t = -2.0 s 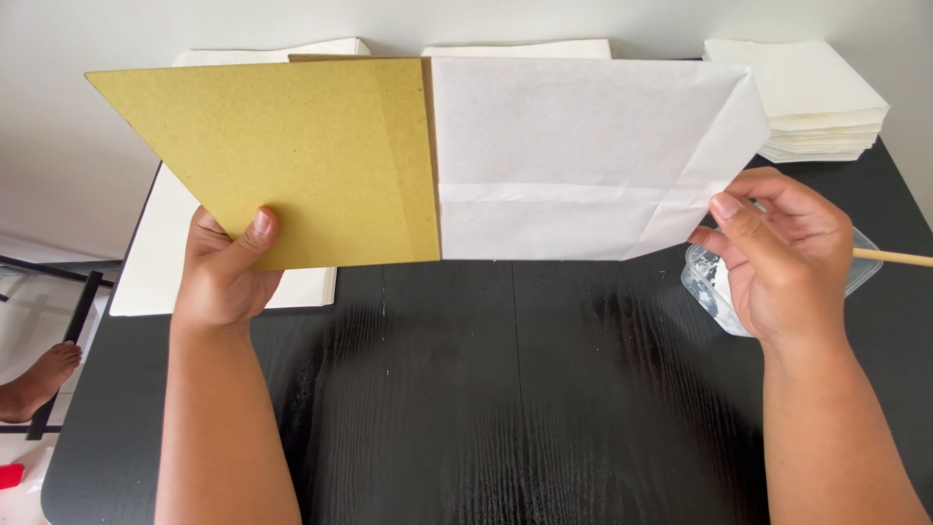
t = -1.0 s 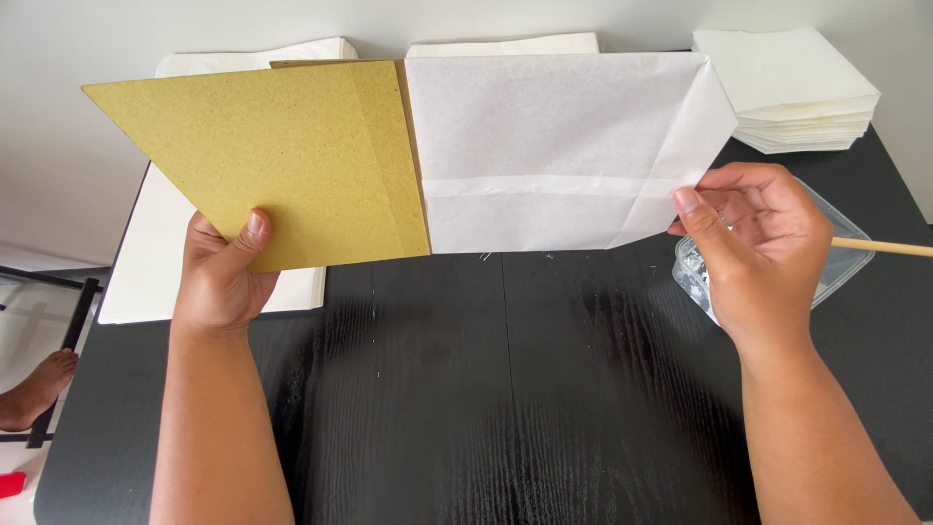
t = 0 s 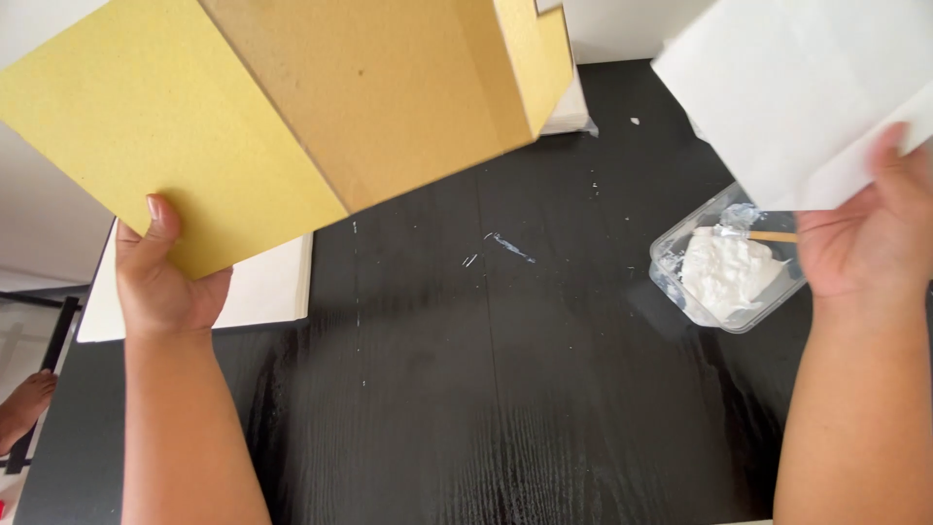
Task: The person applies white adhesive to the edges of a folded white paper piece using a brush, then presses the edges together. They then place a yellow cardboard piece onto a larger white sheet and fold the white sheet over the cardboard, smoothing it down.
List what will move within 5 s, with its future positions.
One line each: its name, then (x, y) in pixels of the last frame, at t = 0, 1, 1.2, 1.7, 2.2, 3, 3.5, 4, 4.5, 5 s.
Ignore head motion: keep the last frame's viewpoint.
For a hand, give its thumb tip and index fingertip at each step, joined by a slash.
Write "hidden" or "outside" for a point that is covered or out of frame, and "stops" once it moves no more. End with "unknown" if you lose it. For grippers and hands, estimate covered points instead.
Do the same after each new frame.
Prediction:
yellow cardboard template: (299, 102) (519, 347) (519, 347) (519, 347) (519, 347) (519, 347) (519, 347) (519, 347) (519, 347) (511, 347)
folded white paper bag: (809, 80) (600, 139) (491, 183) (427, 170) (578, 119) (505, 170) (802, 7) (769, 57) (746, 71) (740, 73)
left hand: (167, 199)/(164, 156) (434, 254)/(397, 203) (370, 280)/(484, 236) (424, 249)/(434, 208) (381, 227)/(401, 237) (402, 233)/(401, 216) (408, 247)/(400, 224) (412, 239)/(401, 215) (437, 257)/(434, 232) (459, 308)/(393, 224)
right hand: (884, 128)/(886, 87) (686, 191)/(692, 203) (585, 301)/(541, 283) (618, 228)/(608, 168) (624, 234)/(616, 224) (589, 242)/(585, 227) (832, 75)/(855, 70) (791, 97)/(855, 78) (751, 83)/(761, 78) (560, 241)/(555, 215)

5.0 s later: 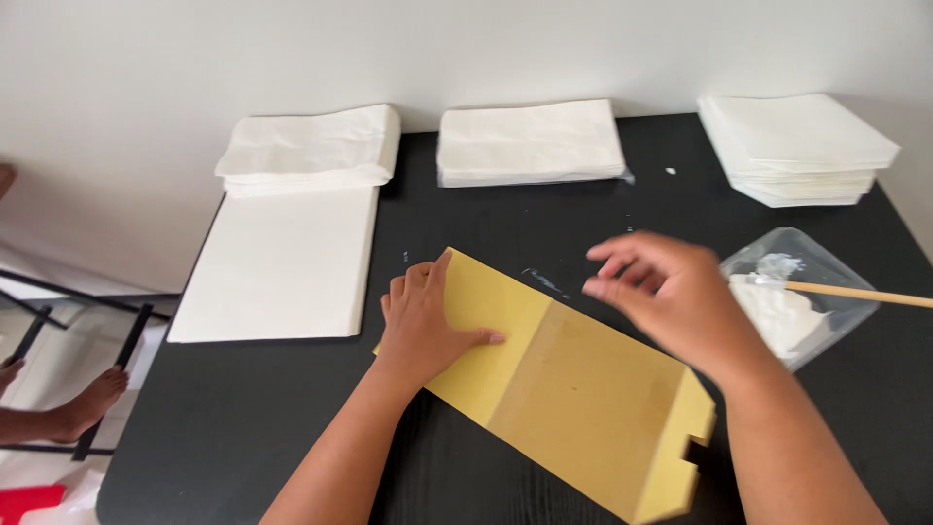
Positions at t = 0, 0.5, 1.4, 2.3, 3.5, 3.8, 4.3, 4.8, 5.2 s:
yellow cardboard template: (545, 379) (523, 360) (513, 333) (502, 382) (404, 397) (373, 392) stops
large white paper sheet: (280, 260) (280, 260) (280, 260) (280, 260) (280, 260) (283, 250) (281, 238) (281, 244) (260, 223)
left hand: (498, 337)/(444, 255) (418, 276)/(417, 256) (399, 418)/(460, 337) (308, 341)/(310, 309) (310, 316)/(315, 286) (309, 307)/(313, 293) (305, 279)/(311, 278) (298, 296)/(303, 297) (304, 269)/(301, 275)
right hand: (597, 281)/(594, 257) (583, 339)/(580, 316) (651, 246)/(671, 192) (591, 339)/(571, 273) (591, 334)/(575, 267) (589, 337)/(572, 268) (590, 337)/(573, 270) (550, 335)/(541, 263) (329, 301)/(318, 273)

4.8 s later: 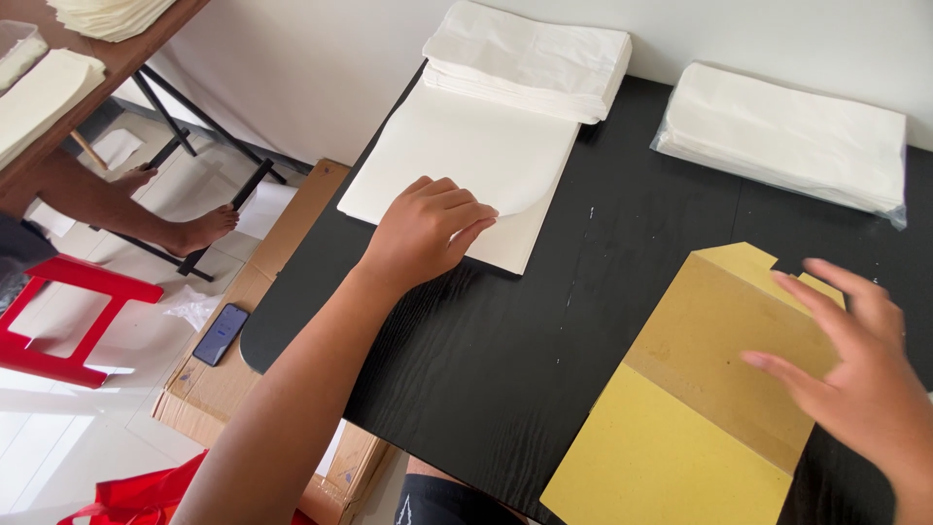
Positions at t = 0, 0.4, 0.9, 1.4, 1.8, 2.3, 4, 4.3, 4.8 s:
large white paper sheet: (464, 153) (455, 122) (495, 170) (505, 165) (524, 266) (814, 263) (895, 150) (773, 268) (731, 371)
left hand: (488, 216)/(490, 219) (517, 191)/(509, 197) (532, 116)/(549, 70) (526, 93)/(516, 85) (536, 110)/(527, 80) (619, 210)/(673, 178) (762, 142)/(889, 88) (831, 289)/(852, 289) outside/(804, 451)
right hand: (748, 362)/(770, 280) (515, 232)/(512, 198) (539, 224)/(525, 233) (545, 228)/(522, 230) (597, 401)/(603, 405) outside unknown

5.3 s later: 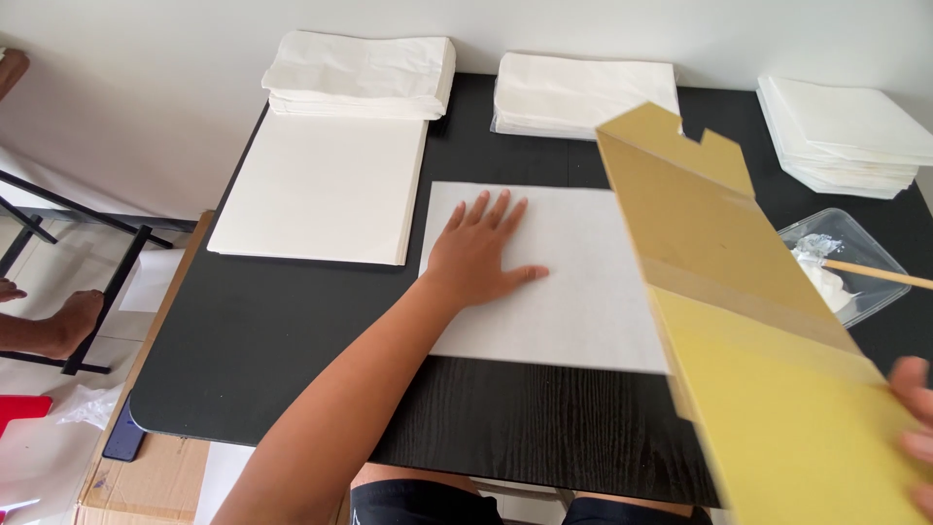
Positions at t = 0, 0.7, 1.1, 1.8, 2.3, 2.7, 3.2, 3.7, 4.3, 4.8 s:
yellow cardboard template: (751, 314) (565, 338) (564, 335) (591, 292) (592, 291) (589, 290) (583, 287) (573, 291) stops
large white paper sheet: (569, 277) (660, 251) (660, 251) (668, 235) stops
left hand: (545, 271)/(523, 202) (486, 232)/(498, 198) (517, 239)/(507, 188) (510, 241)/(501, 193) (510, 242)/(501, 190) (505, 233)/(488, 187) (496, 228)/(482, 191) stops
right hand: (902, 457)/(906, 429) (719, 447)/(613, 422) (566, 374)/(553, 297) (576, 333)/(583, 256) (578, 329)/(596, 255) (579, 333)/(582, 259) (576, 328)/(584, 259) (576, 328)/(585, 259) (567, 327)/(577, 261) (567, 326)/(577, 261)

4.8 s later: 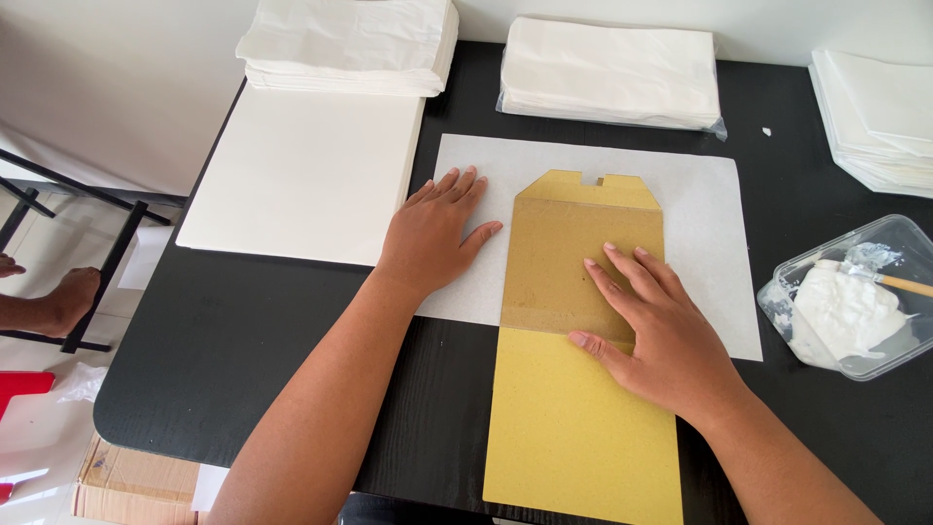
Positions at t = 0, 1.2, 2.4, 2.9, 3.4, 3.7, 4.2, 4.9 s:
large white paper sheet: (700, 245) (697, 244) (697, 250) (695, 248) (590, 236) (585, 237) (588, 238) (582, 218)
left hand: (495, 223)/(481, 179) (483, 199)/(442, 140) (479, 180)/(491, 205) (510, 233)/(519, 215) (522, 278)/(517, 224) (528, 293)/(524, 229) (560, 308)/(557, 251) (585, 324)/(567, 253)
right hand: (576, 337)/(590, 262) (576, 338)/(588, 262) (553, 249)/(567, 204) (565, 249)/(569, 206) (565, 252)/(568, 214) (594, 229)/(573, 200) (608, 212)/(602, 177) (580, 230)/(589, 187)

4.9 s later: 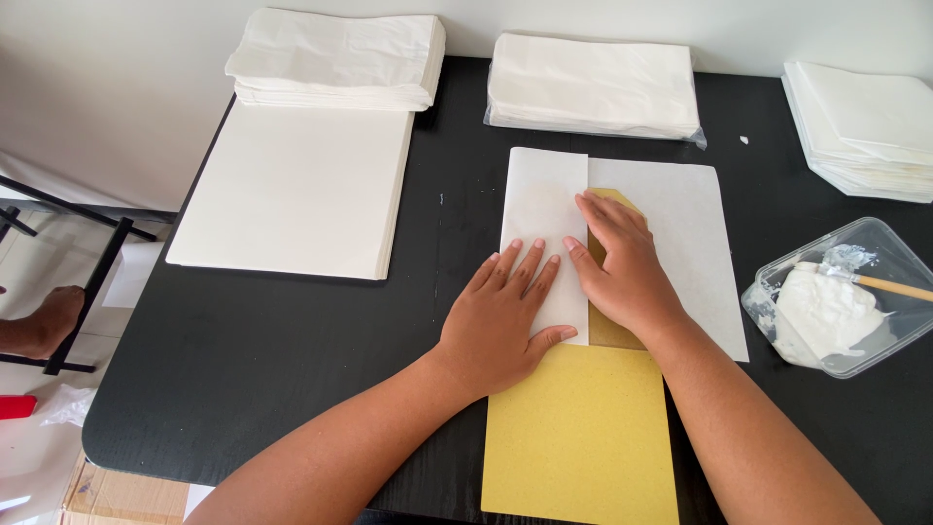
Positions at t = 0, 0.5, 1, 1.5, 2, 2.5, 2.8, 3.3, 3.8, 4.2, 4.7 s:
large white paper sheet: (571, 227) (567, 230) (563, 229) (561, 231) (560, 241) (548, 237) (568, 211) (559, 191) (538, 268) (553, 258) (519, 278)
left hand: (577, 331)/(557, 262) (593, 360)/(561, 266) (600, 380)/(578, 280) (602, 385)/(581, 282) (613, 409)/(585, 309) (613, 408)/(586, 306) (610, 407)/(579, 321) (612, 407)/(581, 315) stops
right hand: (570, 240)/(577, 197) (565, 243)/(573, 205) (566, 239)/(573, 206) (565, 238)/(569, 209) (567, 240)/(568, 209) (560, 243)/(564, 208) (513, 295)/(490, 271) (495, 267)/(492, 225) (490, 208)/(495, 177) (493, 172)/(496, 153) (488, 207)/(492, 156)

